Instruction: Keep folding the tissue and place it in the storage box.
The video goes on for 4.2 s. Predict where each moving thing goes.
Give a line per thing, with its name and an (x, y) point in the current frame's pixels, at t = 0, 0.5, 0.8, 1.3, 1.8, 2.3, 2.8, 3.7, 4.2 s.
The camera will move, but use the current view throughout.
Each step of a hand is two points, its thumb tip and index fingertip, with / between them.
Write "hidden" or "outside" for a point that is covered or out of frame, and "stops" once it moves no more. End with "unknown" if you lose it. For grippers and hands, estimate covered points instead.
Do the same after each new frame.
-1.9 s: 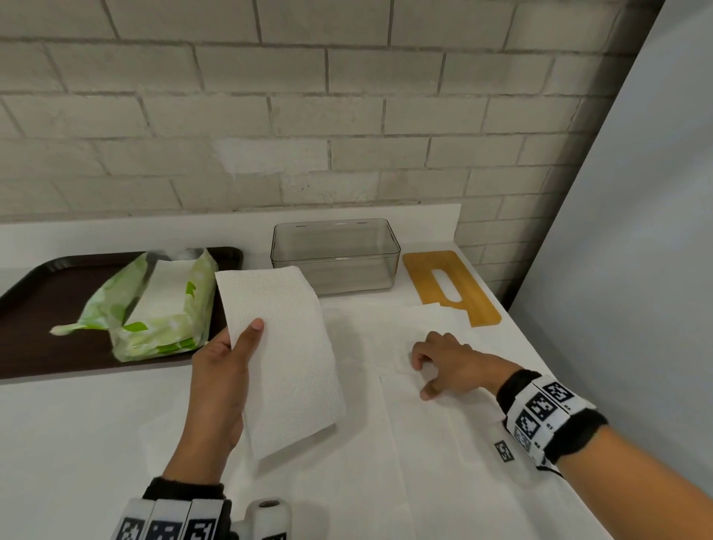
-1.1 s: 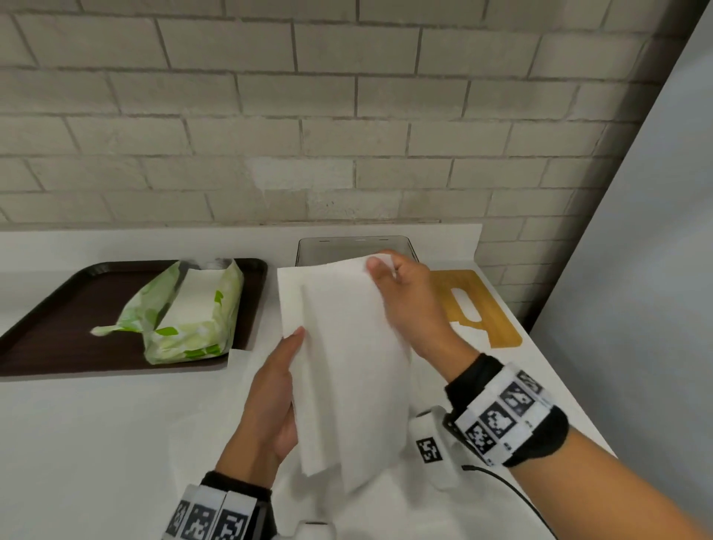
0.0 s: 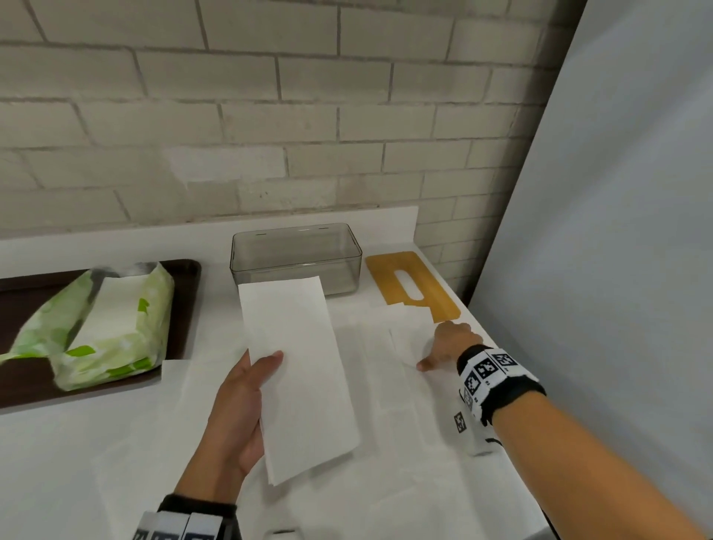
stack of white folded tissues: (300, 376) (300, 383) (302, 384) (309, 393) (304, 355) (299, 350) (312, 368) (325, 382) (312, 325)
white tissue sheet: (429, 362) (439, 359) (431, 329) (327, 354) hidden hidden hidden hidden hidden
left hand: (283, 354)/(290, 336) (283, 360)/(290, 342) (284, 357)/(292, 344) (258, 334)/(293, 333) (282, 345)/(287, 331) (280, 332)/(275, 312) (243, 391)/(251, 367) (286, 452)/(290, 416) (306, 336)/(291, 316)
right hand: (415, 363)/(444, 336) (424, 348)/(446, 323) (436, 287)/(438, 304) (329, 289)/(340, 322) (301, 330)/(302, 304) (308, 378)/(310, 344) (373, 349)/(368, 332) (364, 323)/(365, 313) (319, 305)/(316, 292)

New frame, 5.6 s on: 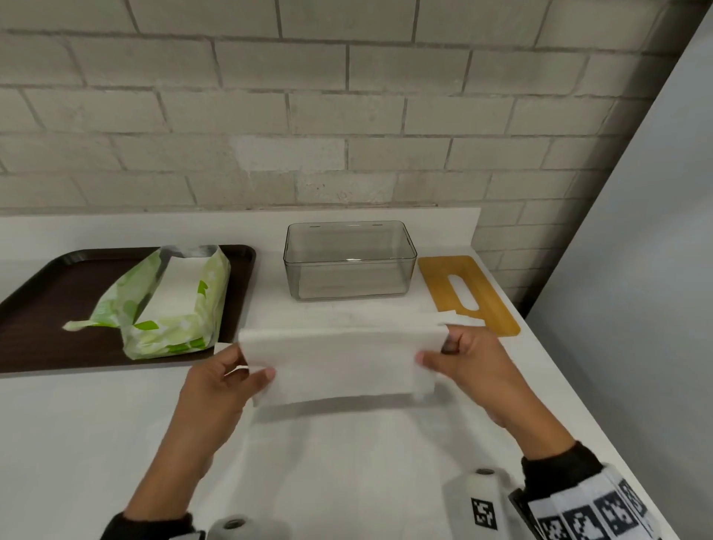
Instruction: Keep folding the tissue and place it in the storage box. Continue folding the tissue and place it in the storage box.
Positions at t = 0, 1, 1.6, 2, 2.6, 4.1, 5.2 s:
stack of white folded tissues: (345, 363) (349, 372) (366, 327) (376, 321) (406, 202) (353, 277) (353, 277)
stack of white folded tissues: hidden hidden hidden hidden hidden (266, 322) (302, 383)
left hand: (273, 367)/(275, 349) (291, 385)/(288, 369) (351, 328)/(347, 304) (332, 371)/(337, 351) (342, 356)/(319, 341) (288, 353)/(272, 292) (269, 343)/(285, 329)
right hand: (412, 356)/(408, 348) (413, 350)/(413, 330) (366, 323)/(378, 304) (371, 336)/(380, 316) (413, 211)/(408, 194) (362, 282)/(348, 271) (308, 315)/(294, 304)

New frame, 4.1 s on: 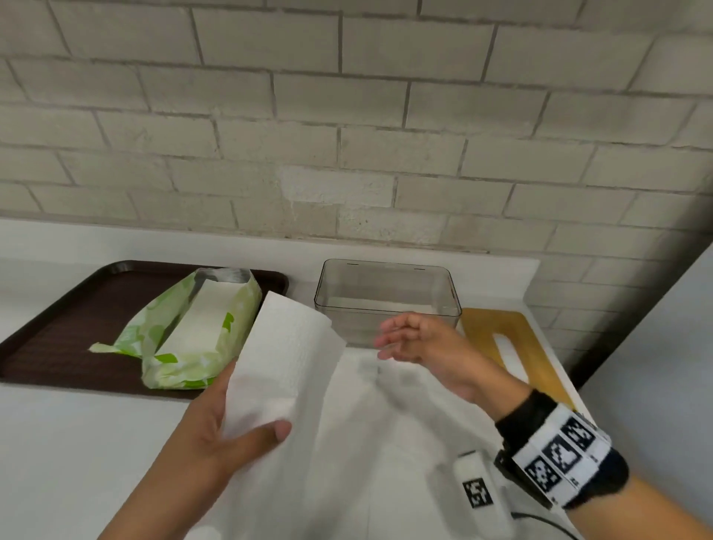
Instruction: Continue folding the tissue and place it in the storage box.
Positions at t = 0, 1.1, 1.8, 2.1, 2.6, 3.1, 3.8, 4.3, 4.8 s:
stack of white folded tissues: (278, 406) (313, 466) (219, 479) (225, 490) (230, 495) outside (257, 531) (221, 477) (317, 492)
white tissue sheet: hidden hidden (335, 458) (336, 458) (344, 412) (316, 516) hidden hidden hidden
white tissue sheet: hidden hidden hidden hidden hidden hidden (354, 456) (344, 384) (322, 489)
left hand: (296, 463)/(292, 362) (282, 413)/(303, 394) (192, 444)/(211, 425) (198, 451)/(218, 432) (228, 460)/(229, 445) (297, 447)/(316, 432) (242, 485)/(253, 455) (193, 441)/(221, 432) (281, 432)/(335, 424)
right hand: (396, 345)/(382, 331) (328, 402)/(314, 378) (359, 437)/(373, 427) (343, 431)/(353, 417) (366, 396)/(358, 355) (336, 376)/(341, 417) (366, 390)/(382, 406) (359, 351)/(362, 345) (364, 395)/(362, 405)

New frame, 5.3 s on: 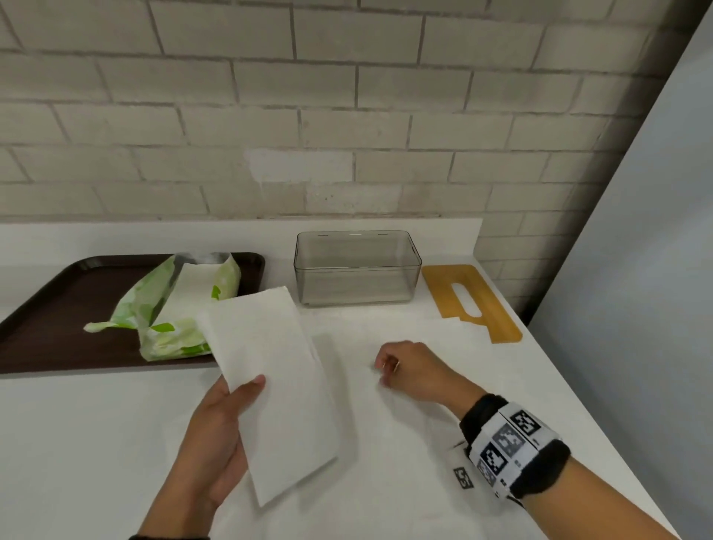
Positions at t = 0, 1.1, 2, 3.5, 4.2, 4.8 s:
stack of white folded tissues: (274, 387) (353, 398) (361, 353) (375, 342) (374, 342) (282, 322)
left hand: (266, 377)/(279, 355) (333, 360)/(349, 354) (347, 326)/(341, 306) (374, 343)/(377, 334) (352, 358)/(351, 312) (279, 314)/(266, 299)
right hand: (381, 376)/(376, 366) (365, 298)/(373, 291) (367, 385)/(367, 349) (401, 318)/(405, 278) (389, 333)/(404, 304) (411, 396)/(398, 389)

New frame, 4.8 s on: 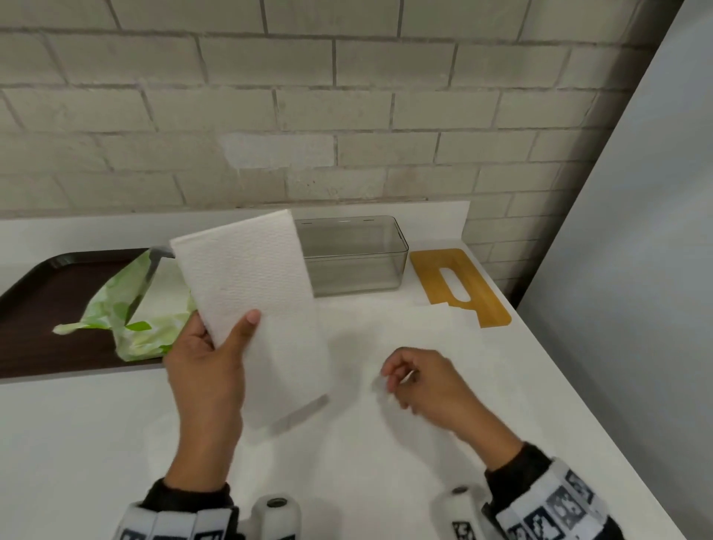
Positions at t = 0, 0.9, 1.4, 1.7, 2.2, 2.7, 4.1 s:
stack of white folded tissues: (258, 317) (254, 379) (319, 383) (333, 399) (343, 400) (337, 406) (343, 353)
white tissue sheet: (373, 423) (368, 409) (339, 389) (335, 399) hidden hidden hidden
left hand: (254, 309)/(239, 295) (240, 353)/(251, 354) (295, 349)/(307, 338) (294, 346)/(313, 349) (317, 363)/(330, 354) (313, 371)/(327, 363) (343, 334)/(329, 306)
right hand: (399, 387)/(384, 380) (390, 333)/(387, 332) (351, 266)/(351, 293) (341, 283)/(343, 288) (454, 351)/(471, 350) (439, 312)/(444, 313) (348, 342)/(361, 304)

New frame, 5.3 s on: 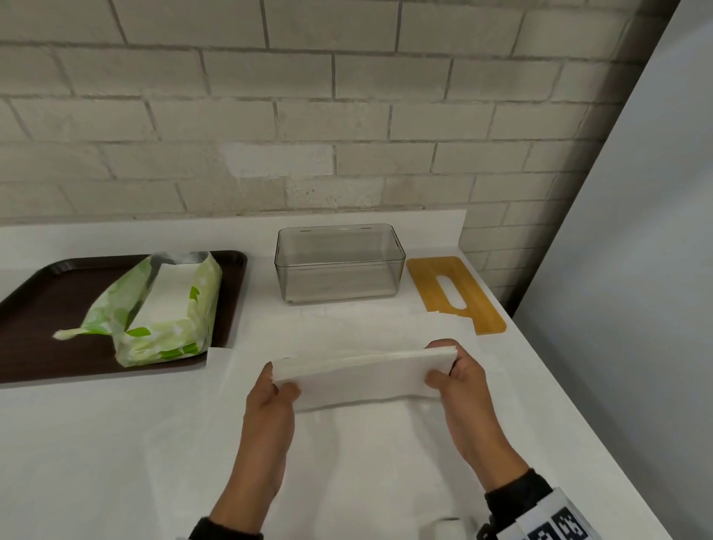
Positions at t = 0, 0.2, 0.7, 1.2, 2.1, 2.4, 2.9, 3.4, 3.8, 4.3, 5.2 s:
stack of white folded tissues: (363, 376) (364, 386) (397, 366) (378, 354) (360, 378) (365, 379) (365, 384) (364, 385) (365, 339) (358, 359) (358, 201)
left hand: (294, 387)/(308, 361) (301, 385)/(307, 364) (369, 359)/(375, 351) (352, 364)/(355, 334) (290, 371)/(294, 353) (296, 380)/(307, 376) (293, 393)/(309, 369) (341, 425)/(341, 408) (343, 348)/(341, 332) (339, 351)/(336, 329) (267, 407)/(262, 354)
right hand: (424, 381)/(421, 359) (414, 390)/(411, 364) (400, 338)/(408, 306) (381, 356)/(397, 320) (426, 387)/(423, 379) (430, 367)/(433, 362) (423, 384)/(422, 367) (406, 341)/(427, 331) (369, 339)/(375, 314) (360, 360)/(368, 329) (358, 182)/(355, 177)

